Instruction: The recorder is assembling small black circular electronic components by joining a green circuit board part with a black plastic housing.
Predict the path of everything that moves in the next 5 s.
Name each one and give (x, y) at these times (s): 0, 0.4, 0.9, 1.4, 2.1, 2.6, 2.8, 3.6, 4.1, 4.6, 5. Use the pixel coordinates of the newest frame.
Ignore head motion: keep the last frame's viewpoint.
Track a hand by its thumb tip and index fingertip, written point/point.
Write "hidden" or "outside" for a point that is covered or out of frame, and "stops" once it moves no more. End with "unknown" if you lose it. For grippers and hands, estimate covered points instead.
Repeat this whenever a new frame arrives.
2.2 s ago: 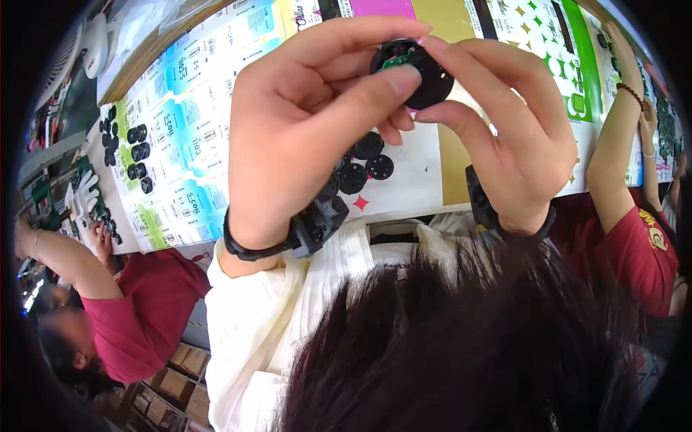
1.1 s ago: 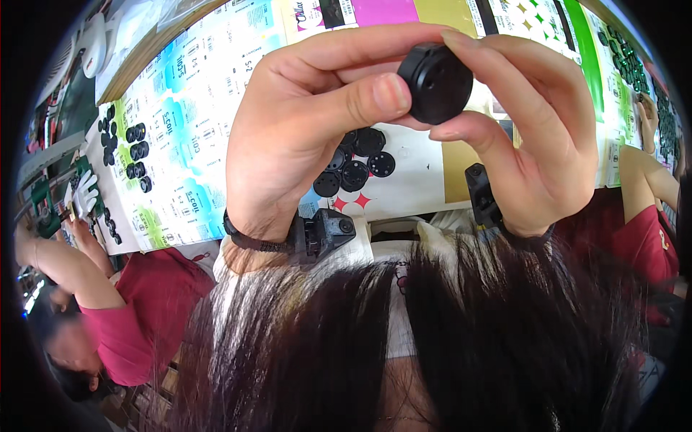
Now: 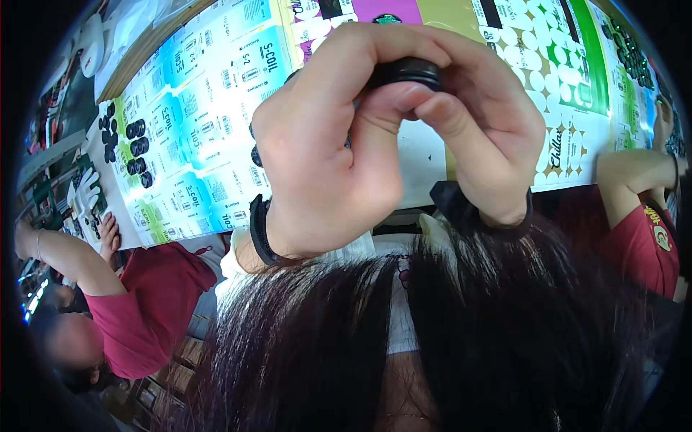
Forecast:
round black housing with green circuit board: (404, 73) (266, 31) (231, 48) stops
round black housing with green circuit board: (386, 19) (386, 19) (386, 19) (396, 19) (424, 53) (416, 59) (419, 56) (434, 73) (432, 86) (205, 64) hidden
round black plastic cover: hidden (389, 97) (394, 94) (463, 66) (457, 58) (442, 58) (440, 74) (449, 80) (435, 92) hidden hidden
left hand: (391, 70)/(414, 44) (261, 31)/(272, 18) (375, 24)/(379, 1) (392, 24)/(398, 12) (432, 59)/(428, 31) (394, 49)/(406, 23) (394, 63)/(413, 29) (424, 81)/(429, 51) (417, 87)/(445, 62) (211, 68)/(213, 47) (237, 62)/(232, 34)
right hand: (412, 102)/(405, 28) (402, 83)/(394, 55) (405, 101)/(394, 85) (474, 68)/(474, 52) (467, 74)/(468, 32) (444, 78)/(448, 26) (437, 102)/(444, 39) (450, 103)/(451, 47) (441, 111)/(441, 42) (411, 101)/(418, 43) (355, 106)/(346, 79)

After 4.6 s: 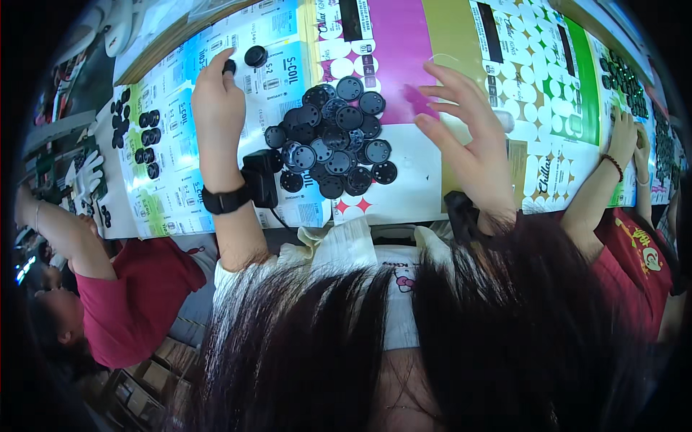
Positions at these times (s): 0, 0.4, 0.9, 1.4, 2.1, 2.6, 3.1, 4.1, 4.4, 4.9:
round black housing with green circuit board: hidden hidden hidden hidden (562, 85) (553, 90) (442, 94) (458, 126) (445, 115) (421, 108)
round black plastic cover: hidden (354, 111) (355, 86) (354, 87) (394, 73) (525, 153) (497, 138) (476, 112) (465, 111) (438, 113)
left hand: (233, 71)/(237, 51) (259, 69)/(257, 42) (234, 59)/(237, 49) (244, 62)/(252, 54) (263, 70)/(269, 62) (537, 99)/(559, 87) (439, 108)/(451, 82) (444, 114)/(455, 82) (438, 119)/(432, 83) (424, 113)/(420, 92)
right hand: (415, 123)/(427, 72) (363, 123)/(358, 98) (364, 119)/(359, 105) (364, 108)/(365, 99) (408, 82)/(396, 57) (528, 158)/(530, 141) (505, 148)/(508, 128) (484, 123)/(484, 90) (472, 120)/(472, 88) (444, 132)/(444, 91)

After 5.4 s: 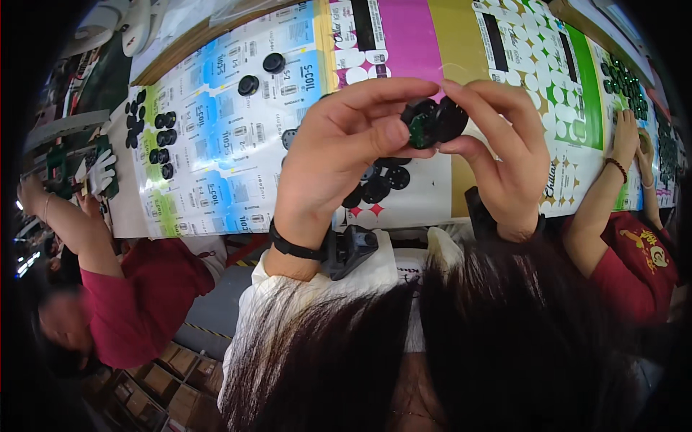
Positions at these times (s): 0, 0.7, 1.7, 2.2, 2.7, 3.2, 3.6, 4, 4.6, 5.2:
round black housing with green circuit board: (422, 122) (405, 119) (384, 120) (369, 117) (231, 117) (226, 123) stops
round black housing with green circuit board: hidden hidden hidden hidden hidden (408, 102) (413, 93) (447, 110) (449, 130) (458, 136)
round black plastic cover: (448, 120) (424, 124) (401, 123) (377, 119) hidden hidden hidden hidden hidden hidden
round black plastic cover: hidden hidden hidden hidden (380, 105) (450, 122) (481, 119) (469, 126) (466, 121) (465, 134)
left hand: (408, 124)/(420, 78) (394, 122)/(413, 82) (386, 130)/(391, 91) (371, 108)/(383, 96) (227, 122)/(226, 101) (403, 100)/(401, 81) (410, 94)/(417, 75) (449, 108)/(459, 82) (431, 113)/(438, 98) (439, 114)/(458, 86)
right hand: (444, 140)/(448, 84) (423, 153)/(415, 88) (408, 136)/(379, 99) (384, 126)/(377, 94) (401, 135)/(383, 120) (456, 130)/(452, 112) (484, 124)/(484, 104) (486, 131)/(482, 107) (457, 143)/(471, 97) (451, 159)/(477, 113)

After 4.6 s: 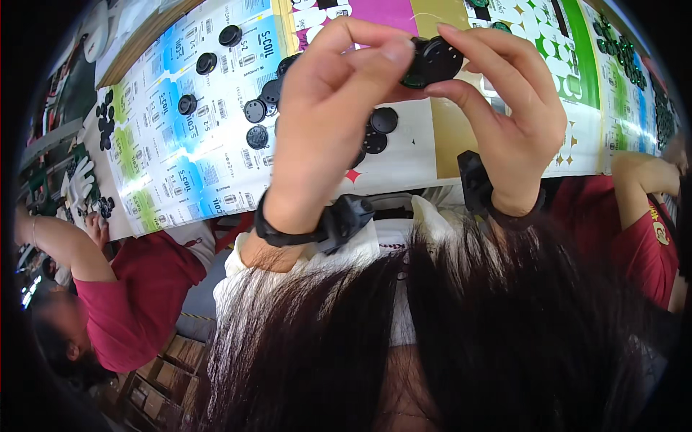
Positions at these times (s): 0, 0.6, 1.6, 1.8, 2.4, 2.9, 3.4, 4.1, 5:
round black housing with green circuit board: (415, 63) (423, 62) (393, 67) (390, 43) (208, 57) stops
round black housing with green circuit board: (501, 29) (501, 29) (501, 29) (501, 29) (501, 29) (501, 29) (537, 37) (617, 86) (533, 97)
round black housing with green circuit board: (479, 2) (479, 2) (479, 2) (479, 2) (479, 2) (485, 2) (471, 4) (443, 10) (443, 10)
round black plastic cover: (441, 59) (440, 72) (396, 74) (390, 48) hidden hidden hidden hidden hidden
round black plastic cover: hidden hidden hidden hidden (380, 117) (467, 83) (536, 93) (508, 63) (492, 87)
left hand: (395, 51)/(406, 38) (405, 52)/(427, 22) (359, 68)/(376, 39) (382, 46)/(405, 30) (356, 16)/outside (484, 13)/outside (499, 39)/(503, 19) (479, 59)/(483, 23) (454, 86)/(465, 40)
right hand: (435, 88)/(443, 30) (426, 105)/(448, 38) (401, 87)/(396, 32) (396, 89)/(396, 43) (390, 124)/(389, 100) (480, 85)/(481, 74) (546, 92)/(541, 84) (523, 70)/(522, 40) (482, 120)/(496, 48)

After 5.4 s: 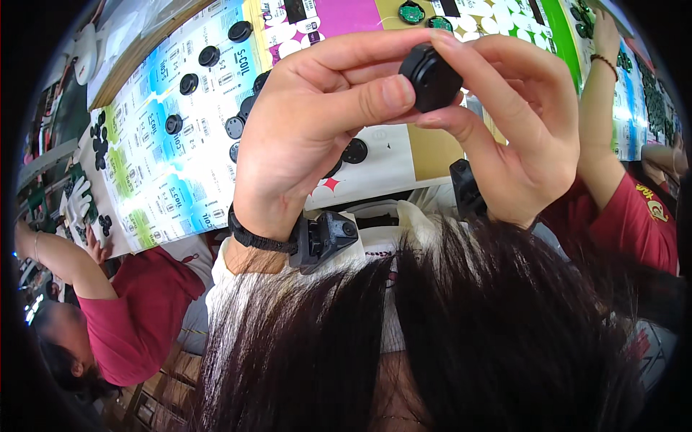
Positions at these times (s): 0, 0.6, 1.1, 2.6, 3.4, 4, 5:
round black housing with green circuit board: (419, 71) (382, 69) hidden (177, 80) stops
round black housing with green circuit board: hidden outside outside (352, 10) (331, 65) (328, 71) (314, 64)
round black plastic cover: (437, 81) (391, 84) hidden hidden hidden hidden hidden
round black plastic cover: hidden hidden hidden (433, 37) (382, 65) (383, 77) (374, 75)
left hand: (407, 86)/(423, 41) (378, 79)/(394, 61) (199, 92)/(208, 68) (358, 18)/(360, 4) (363, 65)/(363, 33) (314, 84)/(351, 40) (372, 78)/(378, 43)
right hand: (428, 108)/(436, 41) (402, 89)/(401, 53) (449, 42)/outside (448, 46)/(450, 37) (395, 89)/(363, 38) (399, 116)/(372, 43) (377, 97)/(355, 34)

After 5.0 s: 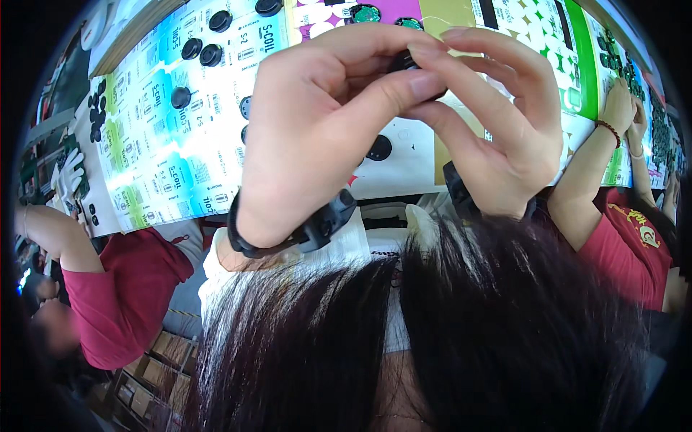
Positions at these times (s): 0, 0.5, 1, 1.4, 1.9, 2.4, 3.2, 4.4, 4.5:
round black housing with green circuit board: (409, 63) (390, 80) (216, 69) stops
round black housing with green circuit board: (408, 25) (408, 25) (408, 25) (408, 25) (456, 36) (487, 97) (506, 116) (513, 139) (455, 86)
round black plastic cover: (426, 78) (398, 87) hidden hidden hidden hidden hidden hidden hidden
round black plastic cover: (378, 147) (378, 147) (378, 147) (371, 146) (468, 116) (486, 119) (491, 136) (422, 184) (421, 185)
left hand: (430, 83)/(434, 44) (378, 86)/(399, 60) (215, 74)/(220, 52) (375, 35)/(375, 2) (427, 40)/(431, 24) (463, 115)/(480, 65) (495, 127)/(472, 57) (383, 28)/(411, 38) (371, 14)/(393, 22)
right hand: (417, 99)/(416, 31) (403, 103)/(402, 42) (387, 157)/(381, 126) (379, 161)/(367, 137) (458, 113)/(461, 89) (477, 91)/(479, 65) (497, 123)/(506, 93) (493, 86)/(487, 50) (490, 73)/(486, 44)

